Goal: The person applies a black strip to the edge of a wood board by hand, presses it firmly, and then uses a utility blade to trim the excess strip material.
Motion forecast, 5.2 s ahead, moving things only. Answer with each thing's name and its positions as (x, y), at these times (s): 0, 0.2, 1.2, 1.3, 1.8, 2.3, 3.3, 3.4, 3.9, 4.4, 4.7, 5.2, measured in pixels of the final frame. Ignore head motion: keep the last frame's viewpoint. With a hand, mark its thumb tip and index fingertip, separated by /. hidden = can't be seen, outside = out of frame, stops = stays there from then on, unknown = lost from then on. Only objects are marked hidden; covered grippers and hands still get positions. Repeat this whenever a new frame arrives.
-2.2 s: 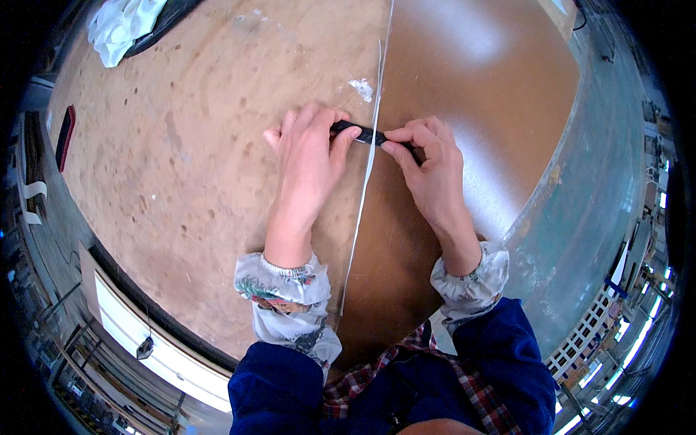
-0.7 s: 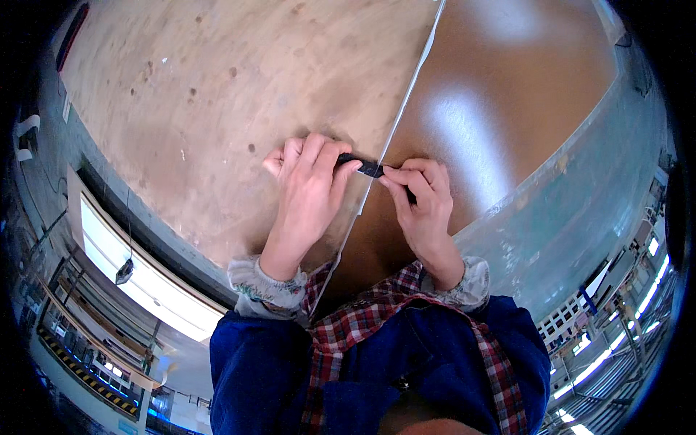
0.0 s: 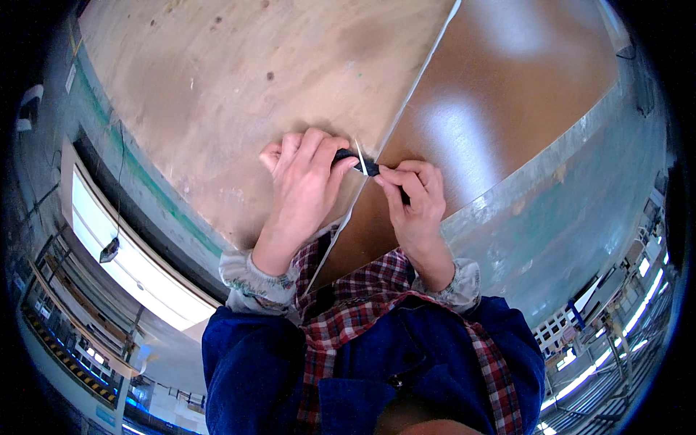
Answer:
black utility blade: (369, 167) (359, 181) (336, 228) (335, 231) (320, 248) (308, 269) (410, 221) (375, 231) (361, 244) (366, 230) (362, 237) (367, 242)
left hand: (349, 162)/(343, 147) (342, 178)/(336, 163) (321, 227)/(312, 214) (319, 230)/(310, 218) (306, 247)/(298, 238) (296, 267)/(286, 260) (282, 273)/(287, 252) (290, 269)/(299, 252) (277, 272)/(278, 269) (375, 174)/(395, 152) (380, 173)/(400, 152) unknown
right hand: (378, 180)/(384, 171) (372, 192)/(377, 184) (349, 234)/(351, 231) (347, 236)/(350, 233) (333, 254)/(335, 252) (320, 273)/(320, 271) (416, 236)/(416, 226) (386, 248)/(388, 236) (359, 252)/(366, 241) (371, 236)/(378, 230) (367, 243)/(370, 232) (363, 253)/(368, 238)

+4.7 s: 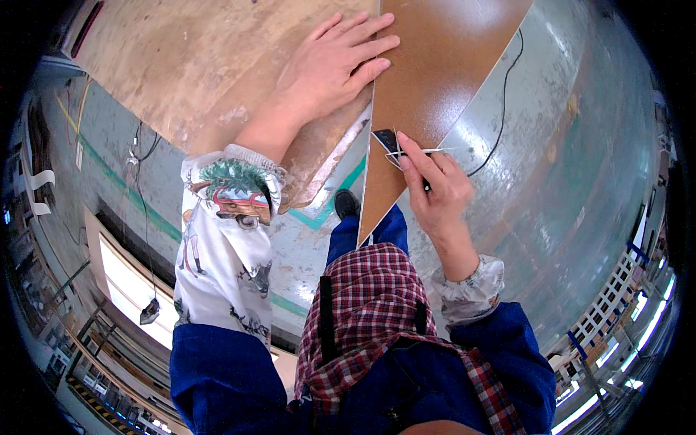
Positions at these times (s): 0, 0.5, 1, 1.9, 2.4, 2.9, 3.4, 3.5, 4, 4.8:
black utility blade: (396, 152) (403, 150) (388, 141) (379, 189) (384, 177) (377, 200) (367, 237) (367, 239) (374, 216) (367, 244)
right hand: (405, 162)/(402, 138) (404, 171)/(401, 141) (418, 167)/(397, 134) (403, 209)/(385, 184) (404, 201)/(390, 180) (402, 215)/(386, 195) (400, 242)/(379, 226) (397, 243)/(377, 230) (399, 237)/(379, 219) (393, 257)/(374, 240)

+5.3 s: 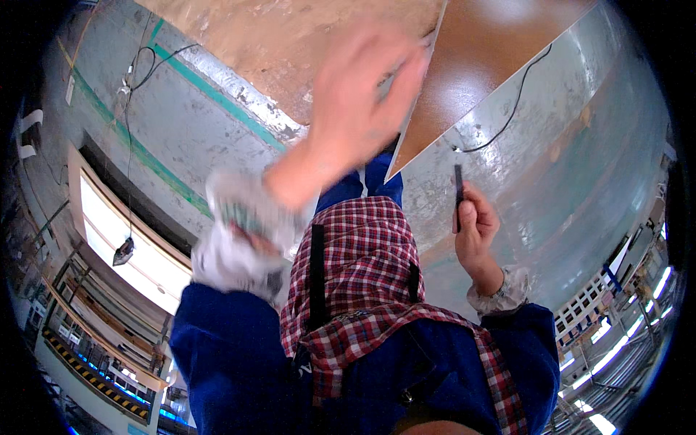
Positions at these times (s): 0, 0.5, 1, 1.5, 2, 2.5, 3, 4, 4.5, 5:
black utility blade: (459, 194) (446, 200) (416, 197) (416, 197) (414, 197) (410, 192) (415, 198) (411, 187) (407, 197) (423, 202)
left hand: (420, 75)/(421, 50) (394, 206)/(390, 202) (396, 201)/(381, 213) (400, 203)/(382, 216) (399, 201)/(380, 216) (398, 197)/(378, 213) (379, 205)/(367, 221) (370, 205)/(361, 216) (383, 201)/(362, 169) (385, 193)/(390, 184)
right hand: (458, 206)/(455, 180) (436, 206)/(447, 193) (410, 200)/(413, 197) (411, 203)/(415, 203) (409, 204)/(413, 199) (411, 203)/(408, 192) (415, 202)/(414, 201) (411, 198)/(410, 193) (415, 193)/(411, 197) (426, 195)/(421, 198)

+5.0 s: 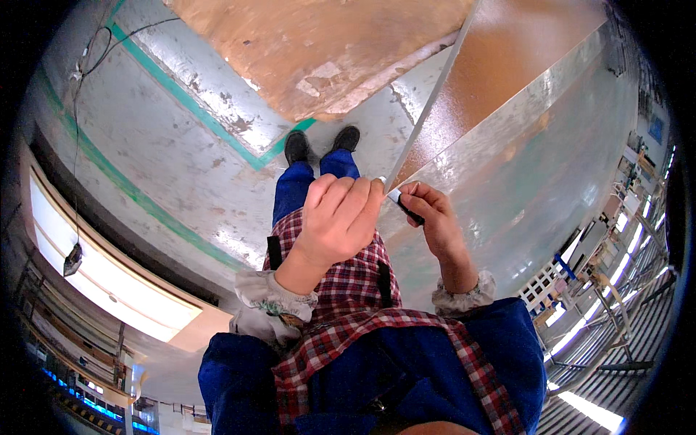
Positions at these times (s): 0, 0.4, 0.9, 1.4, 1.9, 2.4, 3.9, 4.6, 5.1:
black utility blade: (401, 202) (382, 205) (392, 201) (385, 199) (391, 206) (437, 191) (499, 158) (471, 29) (498, 13)
left hand: (369, 194)/(378, 184) (329, 175)/(336, 162) (352, 191)/(357, 160) (340, 185)/(352, 163) (348, 184)/(357, 166) (377, 201)/(377, 197) (400, 121)/(398, 135) (358, 206)/(359, 188) (306, 180)/(317, 165)
right hand: (405, 195)/(399, 198) (392, 198)/(377, 200) (389, 184)/(380, 193) (392, 187)/(381, 194) (405, 202)/(396, 207) (447, 189)/(436, 186) (488, 171)/(485, 147) (483, 65)/(475, 34) (469, 88)/(466, 51)

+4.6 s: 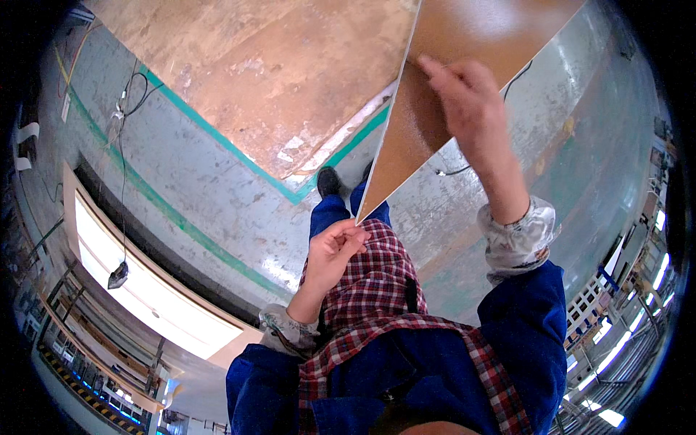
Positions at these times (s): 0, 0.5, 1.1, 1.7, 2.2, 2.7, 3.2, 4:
black utility blade: (426, 66) (449, 41) (476, 13) (541, 44) outside outside hidden hidden
left hand: (358, 236)/(360, 220) (314, 216)/(322, 204) (414, 175)/(379, 135) (487, 12)/outside (530, 19)/outside outside unknown
right hand: (446, 97)/(429, 71) (426, 126)/(410, 96) (497, 19)/(494, 3) (544, 56)/(544, 43) (563, 8)/outside outside unknown

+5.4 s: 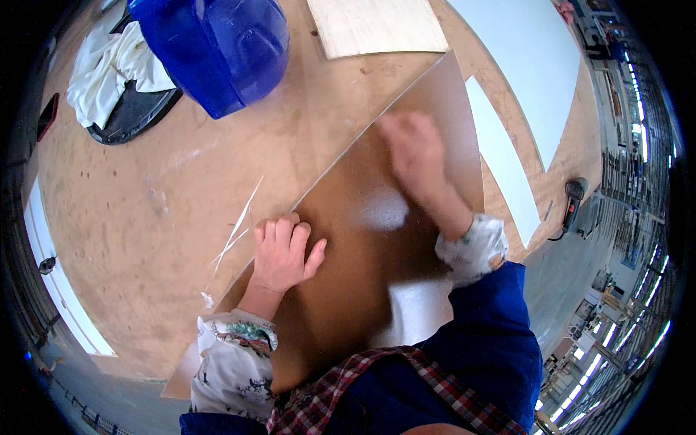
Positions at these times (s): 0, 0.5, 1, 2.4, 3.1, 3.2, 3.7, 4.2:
black utility blade: hidden (409, 95) (417, 89) (368, 133) (349, 156) (348, 159) (332, 174) (298, 213)
left hand: (320, 242)/(306, 229) (319, 240)/(305, 229) (317, 240)/(302, 229) (209, 303)/(200, 302) (211, 302)/(203, 299) stops
right hand: (396, 138)/(381, 122) (412, 114)/(410, 99) (429, 103)/(424, 83) (383, 153)/(376, 128) (366, 181)/(357, 153) (365, 182)/(356, 154) (351, 200)/(338, 172) (318, 234)/(301, 211)

